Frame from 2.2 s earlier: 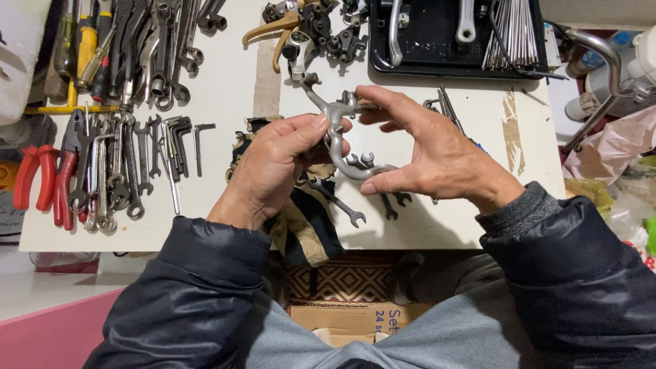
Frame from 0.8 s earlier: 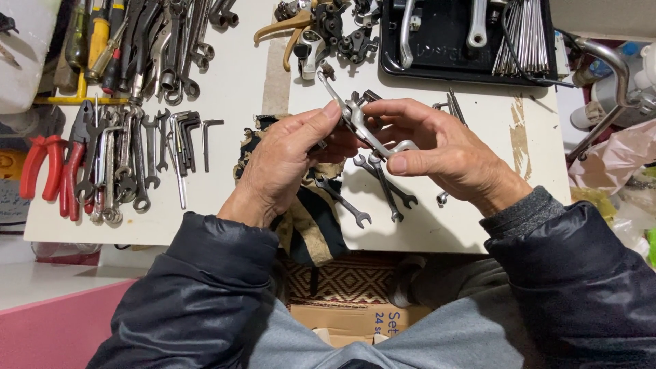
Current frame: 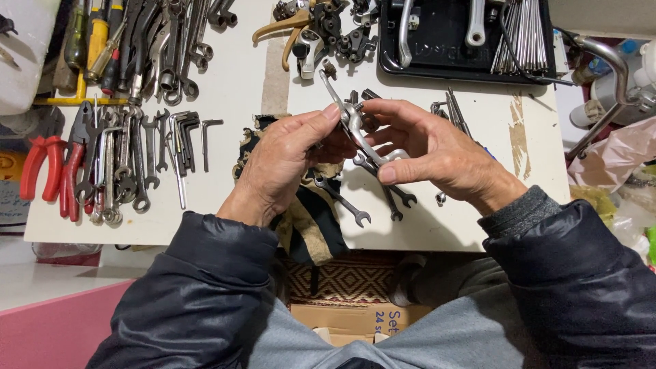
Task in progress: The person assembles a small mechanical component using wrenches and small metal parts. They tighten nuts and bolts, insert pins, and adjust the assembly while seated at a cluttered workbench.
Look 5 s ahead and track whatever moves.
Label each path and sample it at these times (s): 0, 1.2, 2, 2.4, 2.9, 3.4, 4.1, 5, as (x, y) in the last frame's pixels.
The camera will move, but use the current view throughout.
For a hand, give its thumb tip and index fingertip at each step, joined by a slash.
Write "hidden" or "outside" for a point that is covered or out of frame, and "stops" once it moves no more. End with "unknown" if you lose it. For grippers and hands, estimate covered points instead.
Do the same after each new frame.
silver bicycle brake caliper: (354, 123) (345, 126) (338, 136) (330, 120) (327, 123) (336, 130) (325, 169) (323, 167)
silver open-ended wrench: (386, 191) (386, 191) (386, 191) (386, 191) (386, 191) (386, 191) (385, 178) (381, 154)
left hand: (337, 108)/(357, 134) (326, 96)/(346, 116) (340, 121)/(348, 103) (341, 135)/(351, 119) (333, 133)/(350, 128) (345, 145)/(359, 121) (326, 147)/(324, 120) (325, 141)/(324, 124)
right hand: (382, 175)/(362, 107) (388, 150)/(357, 122) (374, 150)/(362, 120) (369, 132)/(359, 155) (369, 137)/(362, 158) (367, 138)/(370, 165) (378, 180)/(391, 177) (379, 149)/(375, 113)

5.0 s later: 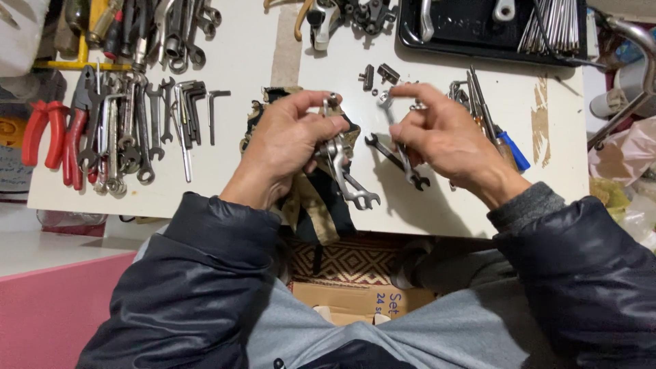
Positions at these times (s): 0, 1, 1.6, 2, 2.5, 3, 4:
silver bicycle brake caliper: (335, 150) (326, 166) (326, 169) (329, 169) stops
dark open-ended wrench: (353, 183) (352, 168) (400, 153) (404, 150) (391, 153) stops
silver open-ended wrench: (398, 138) (394, 160) (394, 160) (394, 160) (407, 154) (405, 154) (395, 139)
dark open-ended wrench: (396, 161) (396, 161) (396, 161) (396, 161) (396, 161) (396, 161) (385, 175)
left hand: (339, 122)/(338, 103) (326, 144)/(324, 124) (333, 148)/(330, 129) (332, 147)/(331, 124) stops
right hand: (395, 133)/(392, 94) (359, 196)/(360, 176) (400, 154)/(391, 142) (385, 163)/(398, 139) (397, 156)/(402, 141) (408, 151)/(399, 139) (392, 180)/(387, 168)

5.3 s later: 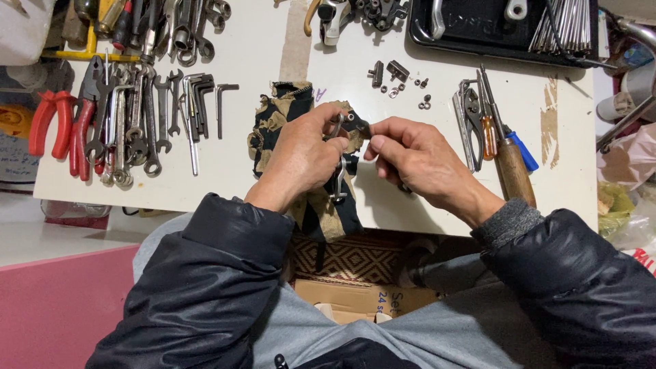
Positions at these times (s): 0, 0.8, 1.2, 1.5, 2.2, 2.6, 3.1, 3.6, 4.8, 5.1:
silver bicycle brake caliper: (340, 164) (346, 162) (343, 163) (344, 150) (351, 146) (347, 141) (350, 137) (348, 138) (347, 169) (348, 168)
dark open-ended wrench: (405, 145) (405, 145) (405, 145) (405, 145) (405, 145) (405, 145) (405, 145) (405, 145) (405, 145) (375, 136)
dark open-ended wrench: (379, 154) (375, 162) (375, 160) (371, 150) (384, 148) (384, 134) (381, 168) (377, 164) (376, 181) (378, 188)
left hand: (345, 140)/(347, 114) (348, 143)/(349, 119) (346, 139)/(350, 124) (341, 136)/(343, 127) (341, 142)/(344, 140) (343, 140)/(342, 139) (345, 137)/(345, 135) (343, 136)/(345, 135) (350, 142)/(351, 126) (351, 144)/(354, 129)
right hand: (373, 142)/(360, 140) (362, 134)/(355, 134) (364, 133)/(352, 131) (363, 134)/(351, 134) (369, 142)/(360, 143) (369, 126)/(357, 129) (367, 144)/(358, 151) (363, 140)/(356, 146) (360, 171)/(364, 173) (372, 125)/(379, 145)

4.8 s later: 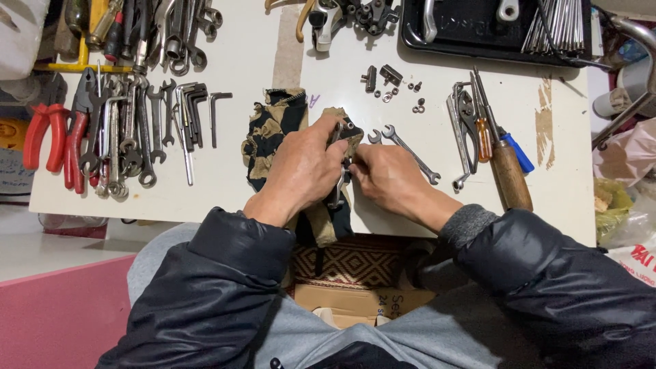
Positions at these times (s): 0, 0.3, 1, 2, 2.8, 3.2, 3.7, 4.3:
dark open-ended wrench: (381, 144) (363, 137) (364, 134) (376, 172) stops
dark open-ended wrench: (371, 180) (372, 188) (372, 188) (370, 180) (373, 171) (382, 167) (388, 145) (395, 124)
right hand: (355, 171)/(359, 173) (365, 125)/(372, 145) (358, 127)/(364, 142) (369, 187)/(368, 171) (367, 158)/(363, 156) (373, 155)/(362, 155) (374, 143)/(362, 138) (381, 124)/(367, 116)

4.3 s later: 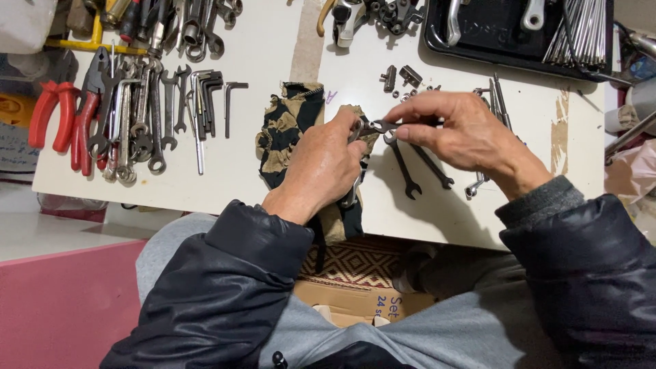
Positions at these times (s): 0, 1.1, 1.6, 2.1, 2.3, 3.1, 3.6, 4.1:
dark open-ended wrench: (415, 126) (397, 163) (407, 135) (408, 150) (404, 159) (385, 173) (411, 138) (402, 167)
right hand: (400, 124)/(385, 116) (387, 146)/(379, 147) (382, 141)/(375, 128) (382, 150)/(379, 143) (381, 148)/(381, 147) (368, 143)/(372, 156) (383, 130)/(378, 126) (383, 146)/(383, 154)

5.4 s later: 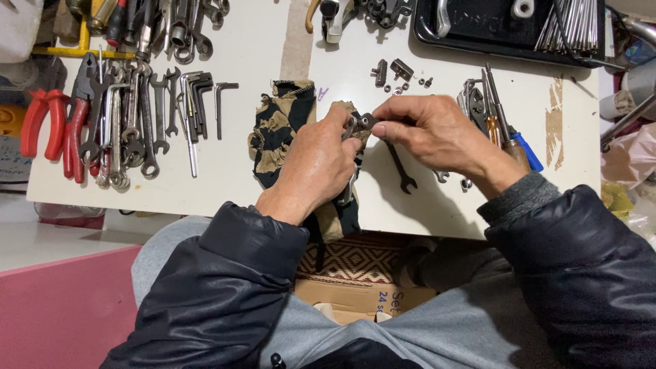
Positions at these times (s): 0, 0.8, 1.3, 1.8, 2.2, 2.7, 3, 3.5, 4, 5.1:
dark open-ended wrench: (402, 131) (389, 131) (392, 126) (388, 131) (385, 134) (384, 132) (393, 129) stops
right hand: (374, 123)/(371, 123) (374, 123)/(372, 131) (376, 122)/(374, 125) (374, 131)/(375, 129) (374, 131)/(371, 130) (373, 125)/(369, 132) (378, 124)/(377, 132) stops

